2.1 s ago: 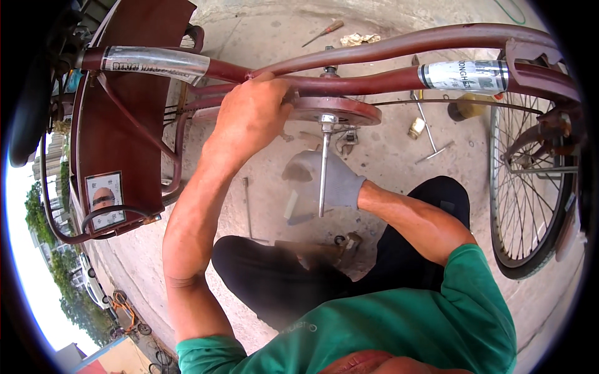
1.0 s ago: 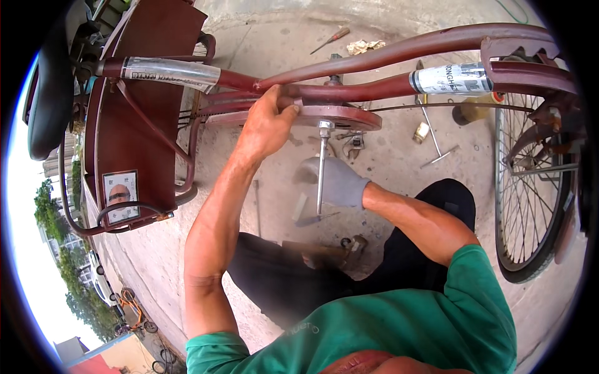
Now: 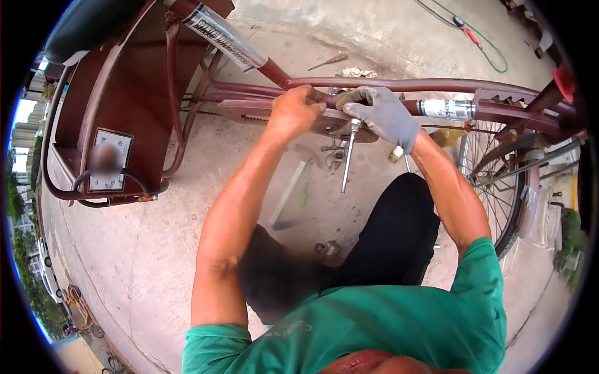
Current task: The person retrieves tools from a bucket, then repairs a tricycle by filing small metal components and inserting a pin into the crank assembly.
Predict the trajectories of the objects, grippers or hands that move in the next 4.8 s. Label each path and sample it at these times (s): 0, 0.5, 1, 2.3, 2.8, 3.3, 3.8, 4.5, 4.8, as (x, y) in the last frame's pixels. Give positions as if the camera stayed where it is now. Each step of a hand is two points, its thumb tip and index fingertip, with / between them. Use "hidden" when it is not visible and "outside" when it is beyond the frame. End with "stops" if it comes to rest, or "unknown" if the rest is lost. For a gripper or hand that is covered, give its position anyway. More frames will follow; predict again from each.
maroon metal chain guard: (270, 112) (271, 111) (269, 112) (268, 109) (307, 125) (299, 123) (270, 110) stops
left hand: (321, 107)/(316, 98) (323, 104)/(321, 96) (321, 108)/(320, 101) (321, 107)/(317, 98) (324, 107)/(327, 96) (323, 111)/(329, 99) (326, 112)/(326, 104) (321, 111)/(320, 105) (318, 111)/(319, 105)
right hand: (348, 108)/(344, 105) (334, 103)/(336, 106) (331, 105)/(327, 109) (332, 109)/(328, 115) (338, 107)/(333, 111) (335, 112)/(331, 116) (334, 119)/(338, 125) (334, 114)/(335, 120) (337, 116)/(334, 120)

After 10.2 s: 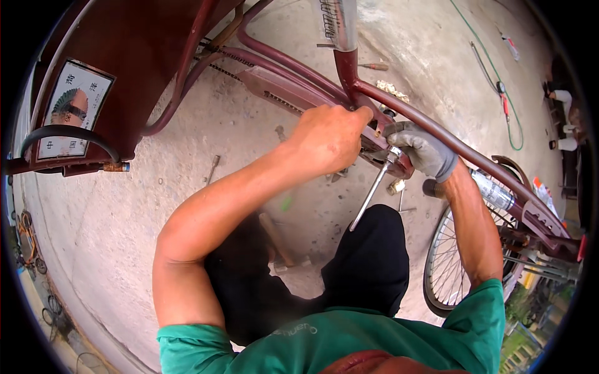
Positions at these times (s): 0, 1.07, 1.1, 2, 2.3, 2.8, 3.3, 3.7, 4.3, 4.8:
maroon metal chain guard: (305, 100) (315, 107) (316, 107) (315, 107) (312, 108) (315, 111) stops
left hand: (350, 137)/(359, 118) (368, 156)/(365, 146) (370, 155)/(366, 147) (373, 154)/(365, 149) (377, 146)/(369, 146) (371, 154)/(366, 152) (370, 154)/(367, 151) (367, 161)/(364, 145) (378, 156)/(371, 153) (378, 156)/(370, 153)
right hand: (393, 136)/(385, 132) (392, 139)/(384, 146) (391, 139)/(383, 146) (386, 149)/(380, 147) (385, 143)/(379, 150) (378, 153)/(382, 160) (380, 155)/(384, 163) (376, 152)/(384, 163) (385, 151)/(386, 162) (384, 146)/(379, 154)

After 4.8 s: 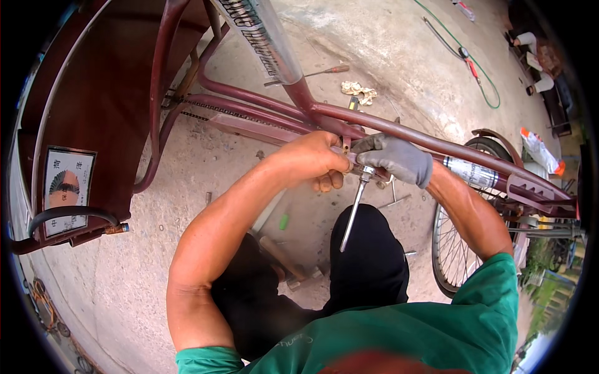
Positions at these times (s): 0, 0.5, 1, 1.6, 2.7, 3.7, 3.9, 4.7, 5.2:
maroon metal chain guard: (285, 137) (277, 133) (281, 133) (276, 137) (275, 133) (271, 134) (275, 134) (281, 133) (282, 135)
left hand: (349, 167)/(343, 165) (349, 165)/(345, 165) (348, 159)/(344, 158) (340, 159)/(337, 158) (339, 156)/(336, 155) (339, 152)/(334, 152) (340, 145)/(333, 150) (338, 149)/(333, 152) (337, 161)/(329, 157)
right hand: (353, 156)/(353, 161) (354, 159)/(350, 153) (356, 166)/(357, 166) (344, 165)/(350, 158) (346, 165)/(346, 160) (337, 155)/(338, 156) (348, 156)/(347, 163) (348, 144)/(344, 156) (345, 144)/(339, 154)

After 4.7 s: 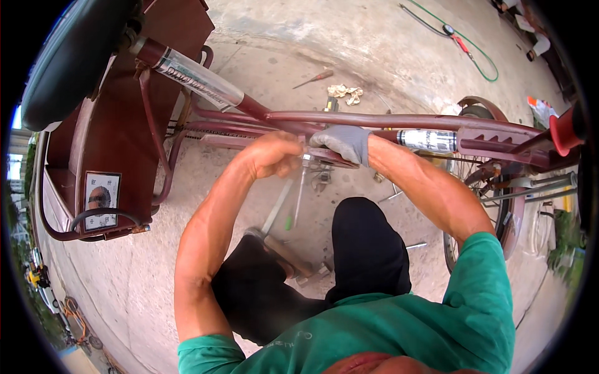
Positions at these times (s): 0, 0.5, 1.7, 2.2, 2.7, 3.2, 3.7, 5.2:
left hand: (303, 148)/(300, 152) (303, 158)/(298, 157) (304, 162)/(296, 146) (300, 160)/(295, 139) (294, 151)/(301, 134) (295, 147)/(299, 133) (292, 151)/(294, 136) (283, 149)/(288, 131)
right hand: (311, 142)/(312, 153) (311, 143)/(309, 153) (319, 139)/(310, 139) (318, 132)/(310, 134) (320, 128)/(311, 132) (314, 131)/(307, 137) (307, 144)/(298, 141) (304, 146)/(294, 142)

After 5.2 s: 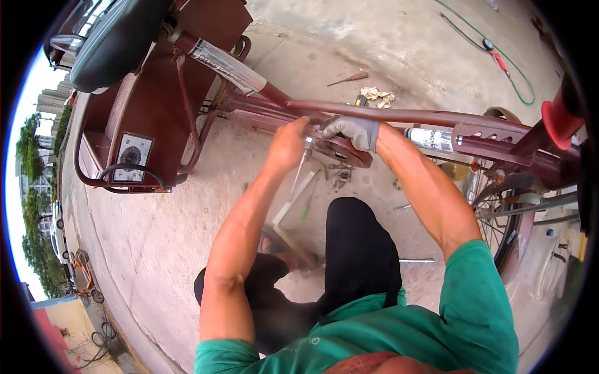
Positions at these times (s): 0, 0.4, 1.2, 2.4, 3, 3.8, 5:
maroon metal chain guard: (277, 126) (284, 124) (295, 130) (288, 129) (291, 129) (287, 127) (282, 124)
left hand: (303, 136)/(311, 121) (307, 137)/(314, 118) (326, 146)/(330, 125) (320, 145)/(324, 126) (319, 149)/(322, 128) (316, 143)/(316, 133) (319, 140)/(318, 138)
right hand: (322, 135)/(313, 131) (324, 135)/(320, 134) (336, 140)/(335, 137) (324, 133)/(322, 132) (327, 135)/(322, 134) (330, 135)/(329, 136) (325, 132)/(326, 137)

